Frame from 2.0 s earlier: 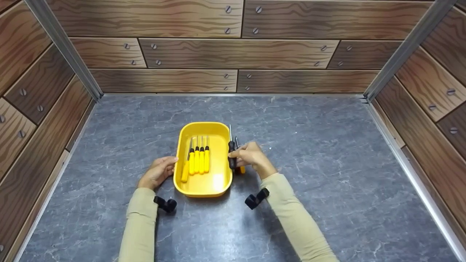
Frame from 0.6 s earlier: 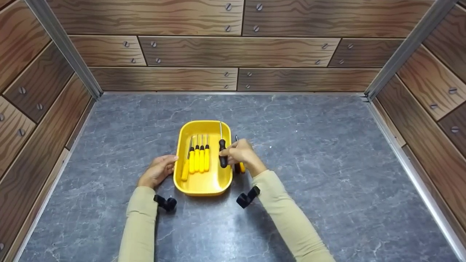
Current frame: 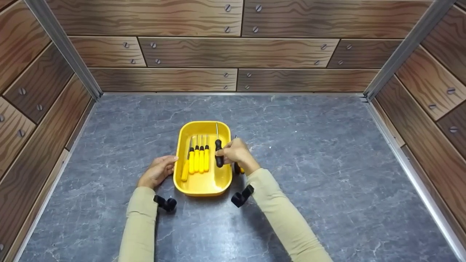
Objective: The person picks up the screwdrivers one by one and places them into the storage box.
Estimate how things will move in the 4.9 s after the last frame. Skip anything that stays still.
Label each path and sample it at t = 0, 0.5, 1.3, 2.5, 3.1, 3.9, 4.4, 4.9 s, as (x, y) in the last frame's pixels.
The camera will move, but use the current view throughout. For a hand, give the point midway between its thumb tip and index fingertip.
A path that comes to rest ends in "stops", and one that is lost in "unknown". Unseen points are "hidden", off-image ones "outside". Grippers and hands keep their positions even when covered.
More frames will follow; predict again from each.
large black-handled screwdriver: (218, 148) (216, 148) (212, 151) (212, 155) stops

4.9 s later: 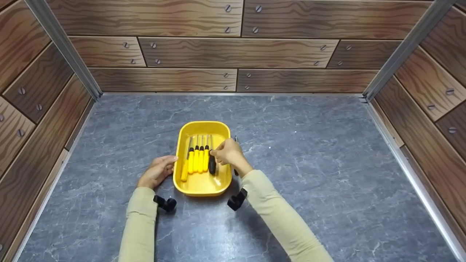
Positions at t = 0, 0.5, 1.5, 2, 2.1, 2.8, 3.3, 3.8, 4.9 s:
right hand: (220, 157) (224, 156) (236, 153) (239, 153) (240, 154) (246, 158) (250, 162) stops

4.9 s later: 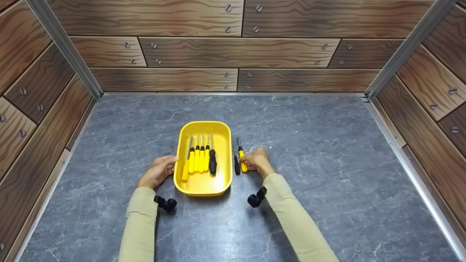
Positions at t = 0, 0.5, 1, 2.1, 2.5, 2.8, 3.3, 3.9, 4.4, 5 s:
yellow-handled screwdriver: (242, 155) (242, 155) (243, 154) (241, 149) (239, 147) (238, 147) (233, 146) (226, 146) (222, 146) (216, 147)
right hand: (249, 163) (249, 163) (250, 161) (248, 159) (246, 157) (245, 156) (240, 155) (234, 156) (230, 156) (225, 157)

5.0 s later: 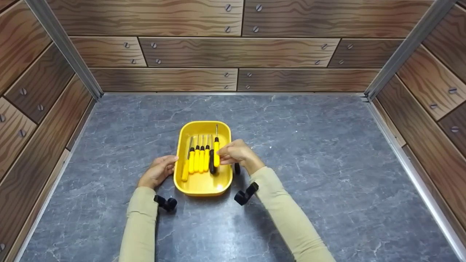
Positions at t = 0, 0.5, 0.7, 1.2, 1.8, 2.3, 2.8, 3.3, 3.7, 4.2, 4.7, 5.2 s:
yellow-handled screwdriver: (216, 147) (214, 147) (212, 147) (209, 149) (207, 152) (206, 153) (207, 154) (213, 154) stops
right hand: (225, 157) (222, 157) (220, 157) (217, 159) (215, 160) (216, 160) (214, 160) (218, 160) (216, 160) (218, 159) (219, 156) (221, 155)

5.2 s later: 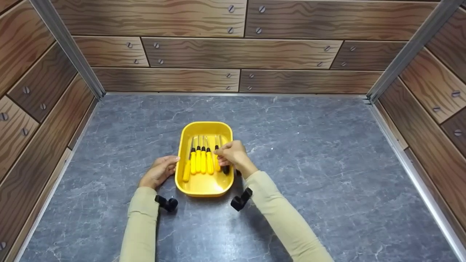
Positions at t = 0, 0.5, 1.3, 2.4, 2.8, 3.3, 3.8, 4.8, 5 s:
right hand: (223, 156) (227, 156) (233, 154) (245, 161) (246, 163) (246, 168) stops

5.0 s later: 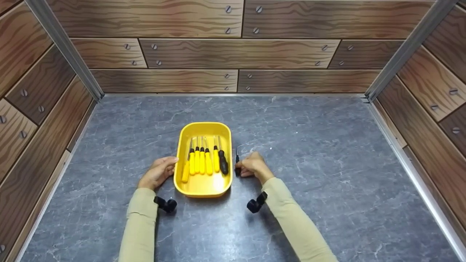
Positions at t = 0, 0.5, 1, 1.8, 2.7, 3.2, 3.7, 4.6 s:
small black screwdriver: (237, 160) (238, 159) (238, 154) (238, 149) (232, 146) (227, 146) (222, 148) (215, 151)
right hand: (245, 169) (243, 167) (244, 163) (243, 159) (237, 156) (233, 157) (228, 159) (221, 159)

